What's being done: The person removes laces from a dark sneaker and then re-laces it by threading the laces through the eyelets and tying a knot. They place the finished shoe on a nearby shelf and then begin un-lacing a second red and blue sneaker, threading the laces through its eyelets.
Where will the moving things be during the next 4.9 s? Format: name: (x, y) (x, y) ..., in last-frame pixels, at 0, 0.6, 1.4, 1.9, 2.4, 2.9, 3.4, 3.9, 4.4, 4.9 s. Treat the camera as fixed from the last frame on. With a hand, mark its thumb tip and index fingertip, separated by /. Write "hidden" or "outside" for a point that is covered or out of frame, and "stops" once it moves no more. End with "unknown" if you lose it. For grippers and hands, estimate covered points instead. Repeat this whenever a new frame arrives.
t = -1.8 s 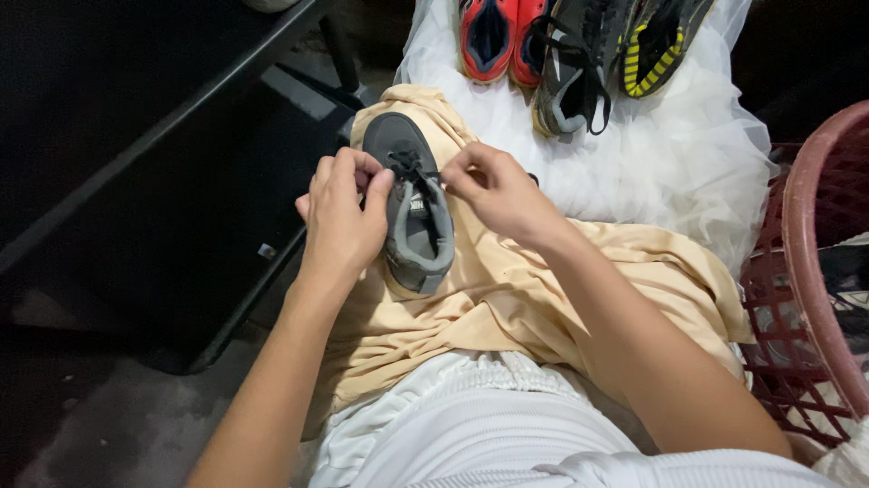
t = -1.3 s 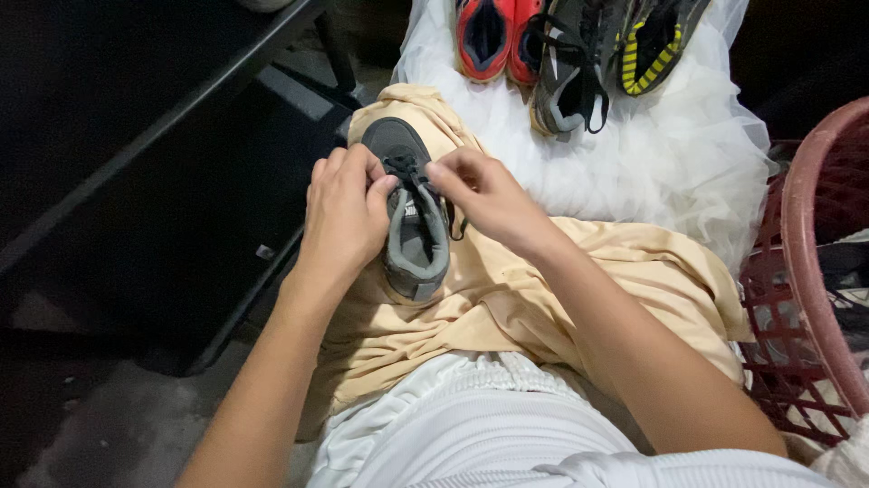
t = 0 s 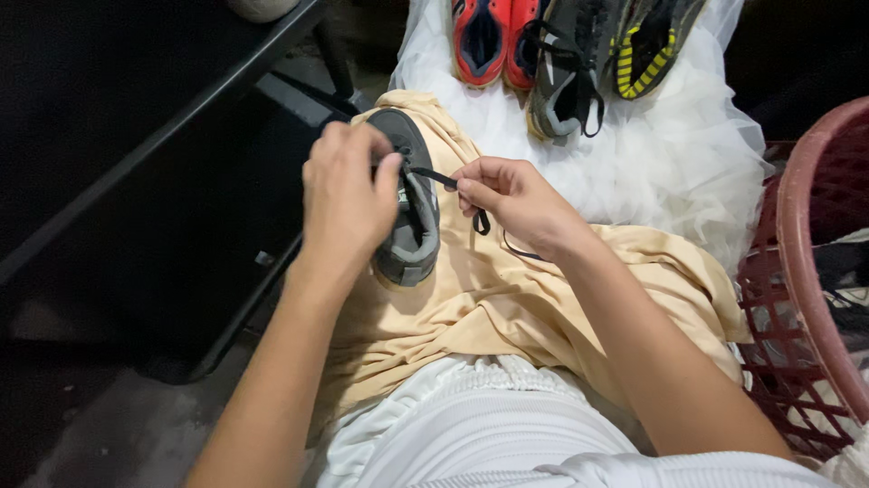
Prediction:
dark grey sneaker: (406, 201) (422, 180) (422, 180) (422, 180) (422, 180) (422, 180) (422, 180) (414, 200) (400, 205) (403, 206)
black shoelace: (437, 178) (533, 153) (507, 176) (560, 170) (577, 180) (560, 176) (527, 219) (448, 178) (394, 173) (393, 174)
left hand: (395, 157)/(380, 151) (510, 156)/(510, 153) (498, 164)/(492, 159) (555, 160)/(558, 155) (568, 177)/(573, 167) (495, 171)/(489, 168) (475, 144)/(469, 143) (416, 191)/(382, 182) (381, 184)/(373, 185) (379, 185)/(370, 185)
right hand: (460, 185)/(451, 188) (564, 150)/(557, 143) (507, 162)/(500, 189) (567, 171)/(562, 187) (590, 183)/(584, 196) (663, 159)/(632, 172) (577, 160)/(565, 171) (461, 163)/(457, 161) (405, 192)/(405, 184) (404, 192)/(408, 186)

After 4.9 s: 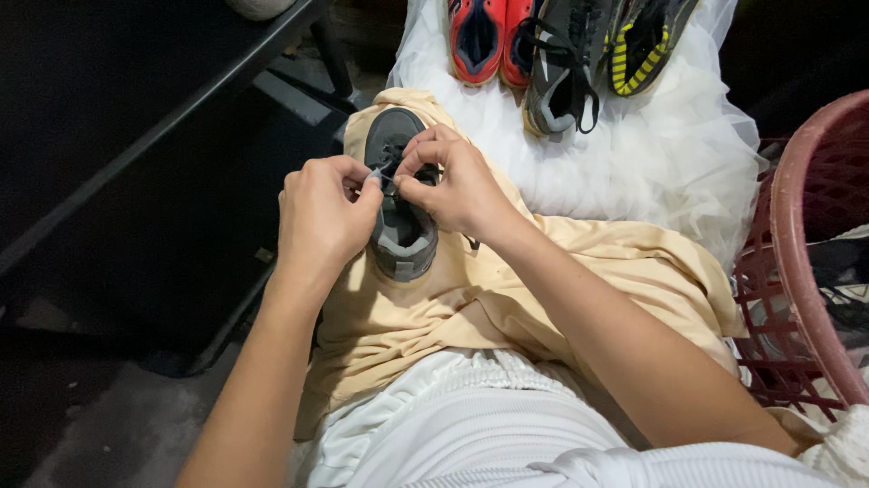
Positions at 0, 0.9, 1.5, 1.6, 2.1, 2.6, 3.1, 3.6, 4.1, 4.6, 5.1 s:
dark grey sneaker: (399, 201) (399, 194) (405, 195) (405, 195) (407, 192) (404, 195) (407, 194) (407, 194) (408, 196) (408, 227) (412, 201)
black shoelace: (390, 168) (389, 167) (377, 159) (383, 166) (374, 165) (397, 161) (393, 163) (396, 162) (396, 162) (416, 160) (436, 159)
left hand: (375, 179)/(367, 179) (341, 134)/(339, 146) (305, 93)/(319, 124) (229, 85)/(251, 119) (283, 136)/(291, 162) (384, 182)/(369, 180) (366, 165)/(363, 183) (376, 169)/(361, 161) (374, 163)/(370, 150) (409, 177)/(424, 181) (412, 167)/(419, 156)
right hand: (401, 187)/(405, 181) (409, 203)/(438, 159) (422, 215)/(450, 188) (423, 213)/(450, 187) (436, 207)/(460, 183) (407, 201)/(431, 161) (433, 195)/(432, 178) (416, 209)/(431, 178) (426, 167)/(428, 157) (405, 186)/(392, 157) (450, 140)/(440, 141)

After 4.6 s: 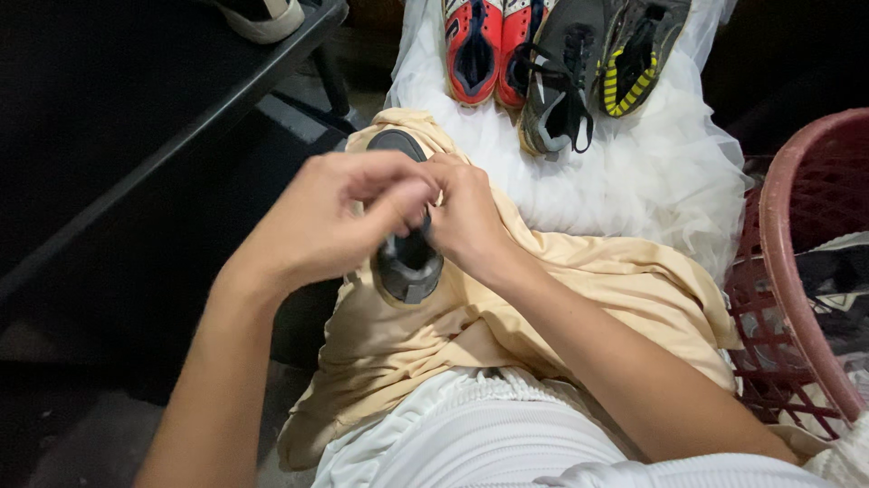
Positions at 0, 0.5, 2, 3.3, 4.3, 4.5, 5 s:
dark grey sneaker: (407, 244) (411, 219) (411, 219) (411, 231) stops
black shoelace: (416, 181) (435, 179) (465, 180) (428, 186) (422, 194) stops
left hand: (413, 197)/(426, 200) (412, 187)/(418, 177) (405, 188)/(386, 156) (424, 186)/(416, 179) (417, 210)/(412, 206) stops
right hand: (406, 205)/(393, 178) (449, 162)/(438, 162) (543, 133)/(525, 143) (426, 215)/(426, 196) (442, 205)/(426, 202) stops

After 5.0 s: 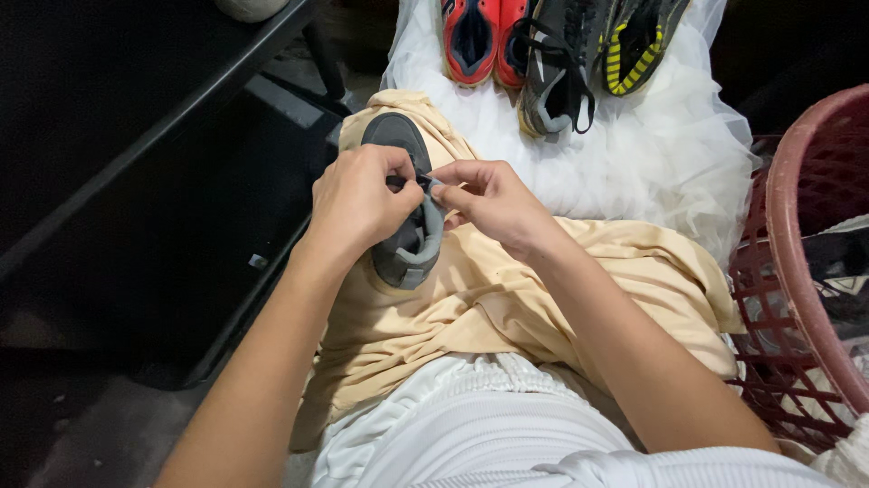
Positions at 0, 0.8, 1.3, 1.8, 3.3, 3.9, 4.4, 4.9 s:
dark grey sneaker: (409, 210) (398, 196) (404, 198) (400, 204) (412, 171) (412, 171) (412, 171) (418, 199)
black shoelace: (420, 179) (487, 174) (446, 180) (400, 167) (509, 143) (554, 152) (548, 160) (458, 176)
left hand: (415, 190)/(408, 185) (398, 189)/(351, 113) (401, 192)/(351, 124) (386, 184)/(370, 189) (470, 144)/(463, 145) (529, 144)/(529, 143) (508, 144)/(508, 144) (423, 185)/(396, 177)
right hand: (435, 191)/(423, 188) (625, 160)/(633, 159) (475, 187)/(476, 182) (426, 187)/(430, 194) (554, 141)/(542, 134) (596, 145)/(584, 135) (626, 160)/(610, 140) (480, 171)/(476, 163)

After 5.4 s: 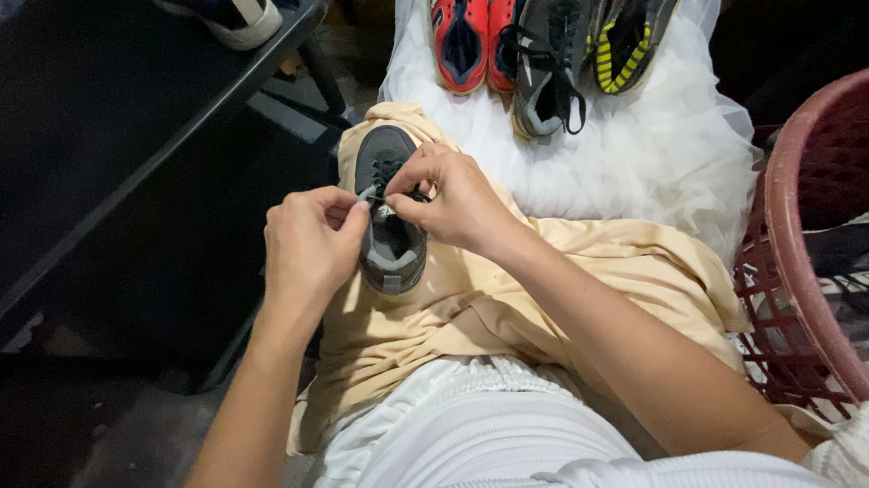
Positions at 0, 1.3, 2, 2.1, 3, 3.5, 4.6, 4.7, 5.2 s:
black shoelace: (382, 190) (361, 187) (376, 182) (385, 179) (381, 186) (384, 179) (407, 175) (419, 167) (455, 199)
left hand: (365, 203)/(356, 204) (270, 149)/(279, 156) (304, 148)/(297, 188) (356, 188)/(333, 184) (345, 208)/(330, 239) (367, 204)/(358, 193) (385, 183)/(397, 175) (380, 184)/(390, 181) (415, 144)/(408, 116)
right hand: (394, 205)/(391, 196) (398, 215)/(416, 163) (398, 221)/(426, 166) (399, 215)/(424, 162) (407, 215)/(429, 180) (397, 224)/(416, 180) (434, 153)/(425, 151) (466, 139)/(456, 140) (494, 127)/(482, 135)

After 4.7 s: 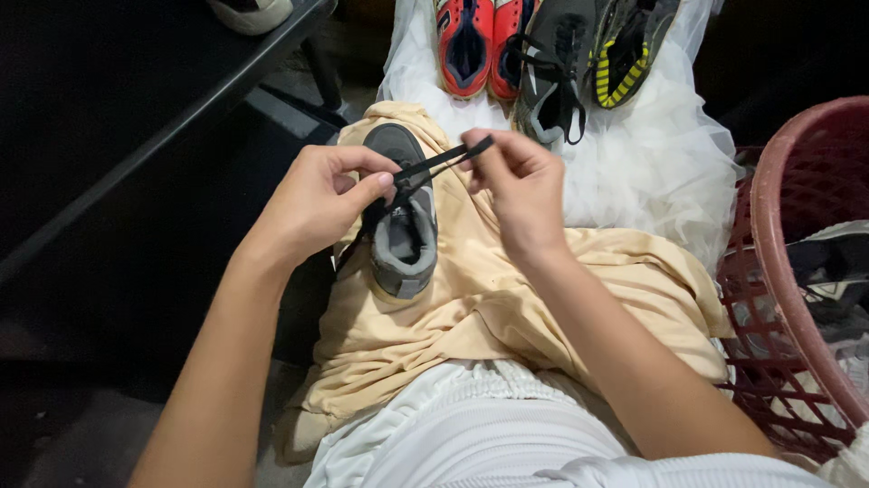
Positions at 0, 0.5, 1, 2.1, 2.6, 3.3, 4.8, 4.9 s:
black shoelace: (428, 165) (461, 199) (439, 160) (401, 178) (401, 173) (400, 171) (432, 204) (432, 199)
left hand: (390, 180)/(398, 178) (427, 142)/(421, 114) (382, 171)/(387, 175) (397, 166)/(389, 161) (406, 194)/(398, 194) (414, 196)/(404, 200) (386, 215)/(345, 154) (390, 211)/(366, 173)
right hand: (476, 140)/(465, 141) (504, 130)/(490, 137) (510, 133)/(495, 137) (421, 190)/(421, 187) (427, 200)/(421, 198) (429, 195)/(419, 201) (496, 218)/(498, 217) (480, 219)/(478, 214)

